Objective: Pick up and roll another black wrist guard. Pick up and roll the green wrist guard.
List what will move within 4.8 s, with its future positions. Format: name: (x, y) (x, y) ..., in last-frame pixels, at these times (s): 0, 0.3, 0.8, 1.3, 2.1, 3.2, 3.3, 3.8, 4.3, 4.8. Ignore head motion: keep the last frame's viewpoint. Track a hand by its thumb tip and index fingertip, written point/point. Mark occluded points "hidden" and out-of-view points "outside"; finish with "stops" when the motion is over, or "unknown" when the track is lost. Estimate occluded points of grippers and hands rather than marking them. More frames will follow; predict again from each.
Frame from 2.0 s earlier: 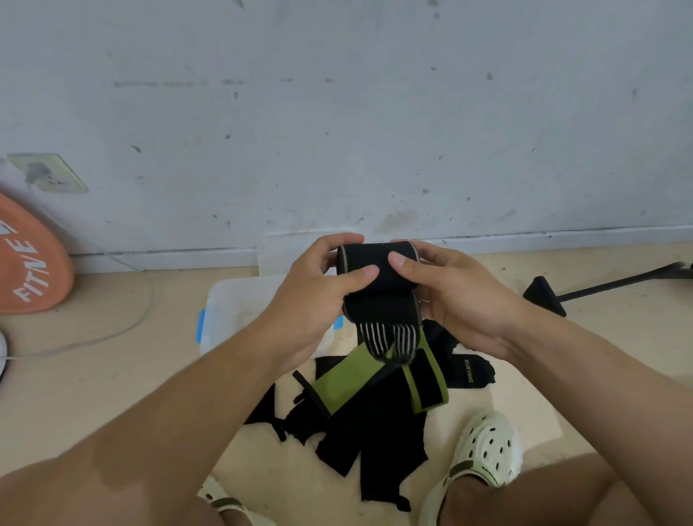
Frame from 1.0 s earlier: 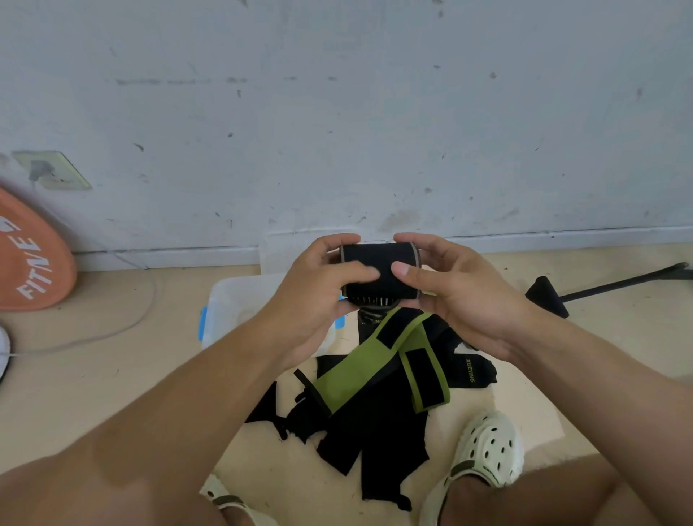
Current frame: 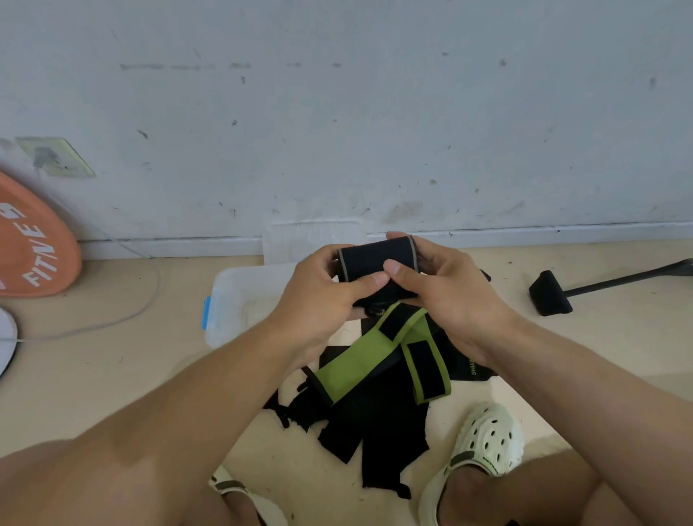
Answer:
black wrist guard with grey trim: (377, 266) (355, 251) (304, 284) (311, 366) (277, 379) stops
rolled black wrist guard: (272, 402) (272, 402) (272, 402) (253, 388) (249, 371) (242, 371) (242, 370) (239, 380) stops
green wrist guard: (366, 352) (366, 352) (366, 352) (366, 352) (366, 352) (366, 352) (366, 352) (368, 330) (374, 326) (399, 274)
left hand: (384, 276)/(371, 254) (368, 272)/(341, 236) (316, 298)/(285, 279) (247, 376)/(239, 368) (262, 375)/(236, 375) (268, 375)/(220, 368) (267, 376)/(219, 367) (268, 384)/(227, 366) (295, 390)/(280, 378) (366, 314)/(358, 262)
right hand: (389, 265)/(386, 239) (373, 259)/(360, 262) (305, 290)/(312, 280) (306, 363)/(317, 360) (281, 375)/(297, 369) (318, 365)/(324, 369) (332, 368)/(343, 369) (342, 377)/(353, 394) (367, 353)/(370, 344) (410, 239)/(412, 239)

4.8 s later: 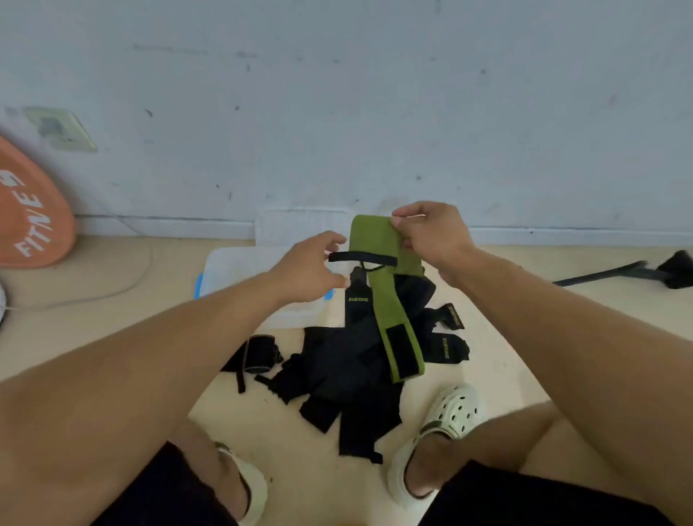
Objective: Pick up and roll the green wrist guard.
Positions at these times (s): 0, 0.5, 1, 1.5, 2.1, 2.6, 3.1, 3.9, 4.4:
green wrist guard: (379, 241) (374, 228) (385, 237) (336, 271) (351, 256) (354, 288) (373, 285) (343, 271) (349, 271)
left hand: (350, 283)/(345, 239) (368, 245)/(352, 231) (374, 259)/(362, 247) (340, 228)/(348, 269) (358, 225)/(365, 230) (359, 271)/(365, 277) (376, 276)/(362, 280) (348, 240)/(347, 247) (343, 246)/(339, 258)
right hand: (392, 219)/(394, 218) (395, 200)/(390, 205) (398, 258)/(398, 258) (358, 257)/(334, 252) (389, 237)/(389, 219) (383, 276)/(402, 256) (376, 260)/(395, 251) (407, 214)/(408, 196) (395, 340)/(418, 320)

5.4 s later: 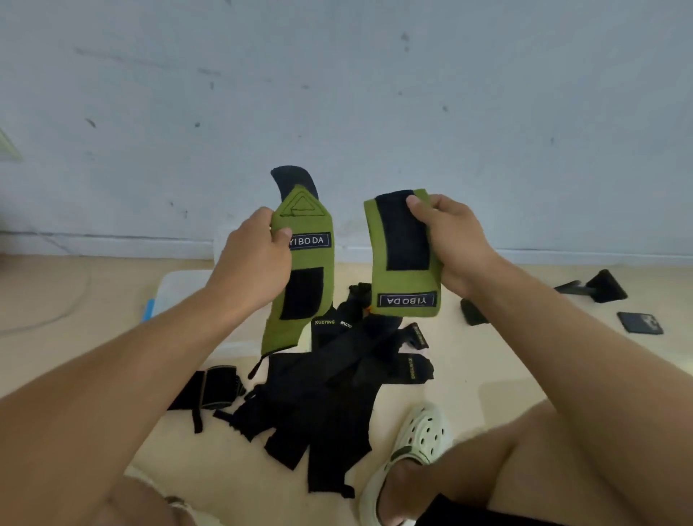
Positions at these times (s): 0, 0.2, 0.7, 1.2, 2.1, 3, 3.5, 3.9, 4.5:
green wrist guard: (300, 271) (304, 255) (288, 297) (282, 274) (340, 293) (337, 267) (314, 266) (308, 281) (315, 280)
green wrist guard: (404, 252) (366, 259) (320, 245) (346, 245) (381, 230) (371, 337) (349, 331) (361, 346) (351, 346)
left hand: (283, 223)/(284, 241) (302, 236)/(312, 247) (309, 258)/(293, 241) (257, 223)/(266, 226) (332, 259)/(335, 266) (332, 264)/(331, 261) (313, 238)/(309, 226) (303, 227)/(303, 217) (322, 246)/(297, 213)
right hand: (409, 199)/(405, 208) (383, 221)/(368, 231) (326, 292)/(316, 249) (359, 246)/(364, 239) (377, 229)/(343, 229) (365, 217)/(358, 229) (339, 252)/(343, 271) (337, 261)/(338, 279) (339, 253)/(353, 276)

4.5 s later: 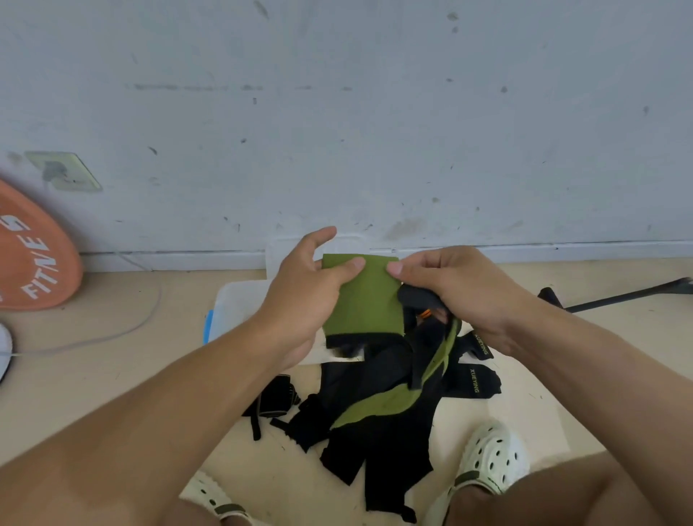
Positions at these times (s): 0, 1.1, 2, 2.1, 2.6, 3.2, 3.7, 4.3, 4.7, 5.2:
green wrist guard: (363, 295) (366, 256) (364, 273) (363, 270) (363, 275) (364, 272) (403, 344) (401, 331) (439, 332) (408, 289)
green wrist guard: (406, 390) (374, 364) (378, 349) (377, 353) (373, 358) (356, 349) (329, 377) (326, 374) (340, 372) (385, 387)
left hand: (368, 257)/(340, 223) (379, 290)/(338, 207) (387, 285)/(345, 216) (391, 279)/(344, 213) (371, 271)/(347, 223) (371, 275)/(376, 278) (394, 306)/(384, 293) (365, 256)/(365, 267) (382, 263)/(377, 281) (400, 279)/(407, 271)
right hand: (387, 265)/(405, 291) (391, 285)/(390, 287) (397, 268)/(408, 267) (395, 267)/(416, 258) (380, 288)/(425, 306) (376, 293)/(413, 324) (389, 285)/(410, 306) (392, 293)/(414, 313) (411, 285)/(416, 297) (417, 260)/(404, 253)

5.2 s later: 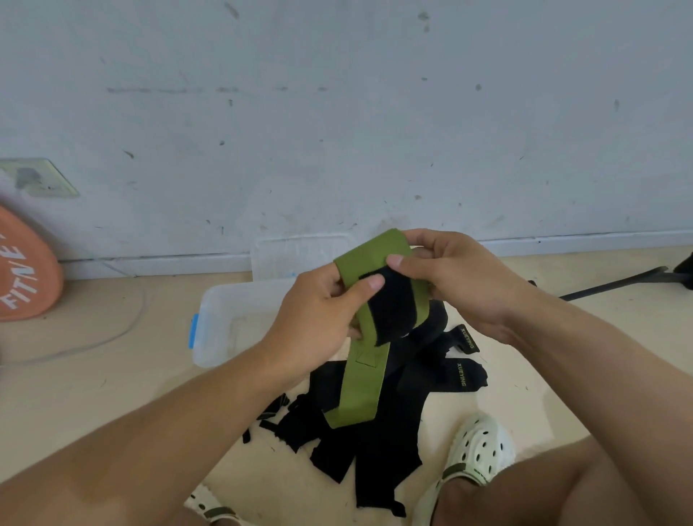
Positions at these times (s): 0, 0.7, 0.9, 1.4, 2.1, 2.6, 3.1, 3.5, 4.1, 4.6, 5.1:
green wrist guard: (382, 287) (358, 293) (348, 288) (369, 271) (377, 282) (381, 304) (402, 296) (389, 279) (396, 286) (379, 280) (383, 277)
green wrist guard: (362, 385) (346, 396) (345, 389) (347, 381) (348, 387) (348, 407) (351, 397) (351, 397) (351, 399) (348, 403) (353, 408)
left hand: (374, 278)/(382, 269) (358, 266)/(363, 262) (347, 261)/(356, 264) (364, 279)/(360, 257) (370, 264)/(361, 243) (365, 273)/(374, 267) (378, 258)/(403, 274) (380, 277)/(378, 262) (384, 259)/(383, 279) (378, 276)/(365, 251) (374, 254)/(380, 259)
right hand: (390, 259)/(379, 252) (377, 275)/(373, 266) (365, 308)/(366, 291) (384, 261)/(402, 243) (381, 261)/(389, 249) (384, 274)/(372, 247) (400, 270)/(397, 249) (385, 294)/(390, 250) (387, 285)/(391, 271) (387, 283)/(379, 254) (386, 274)/(388, 247)

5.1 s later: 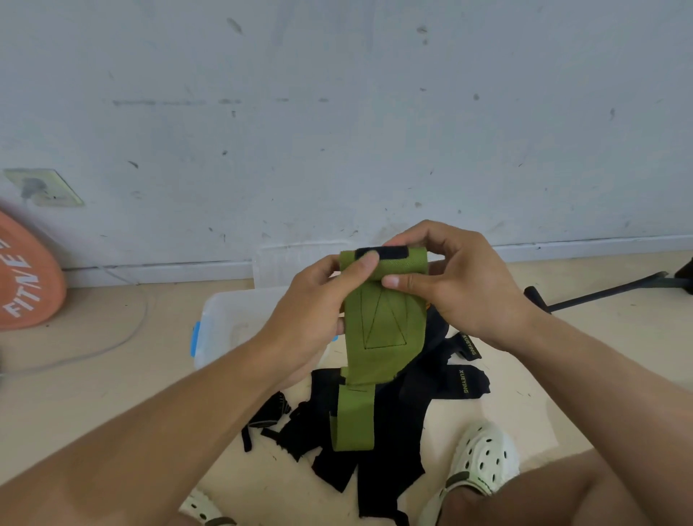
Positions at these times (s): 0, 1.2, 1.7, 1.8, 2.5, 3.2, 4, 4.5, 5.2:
green wrist guard: (384, 284) (379, 281) (371, 276) (372, 276) (376, 280) (379, 279) (377, 283) stops
green wrist guard: (355, 415) (357, 416) (350, 409) (353, 410) (351, 415) (355, 409) (355, 399) (357, 389) (356, 376)
left hand: (375, 262)/(381, 266) (374, 274)/(377, 266) (370, 280)/(363, 254) (374, 287)/(365, 256) (374, 260)/(379, 268) (384, 285)/(382, 271) (384, 278)/(377, 271) (380, 301)/(367, 261) (380, 266)/(379, 278)
right hand: (387, 282)/(388, 255) (388, 288)/(388, 265) (392, 279)/(382, 246) (392, 285)/(382, 247) (388, 290)/(390, 257) (393, 287)/(389, 250) (392, 283)/(387, 260) (392, 272)/(380, 259) (388, 298)/(389, 262)

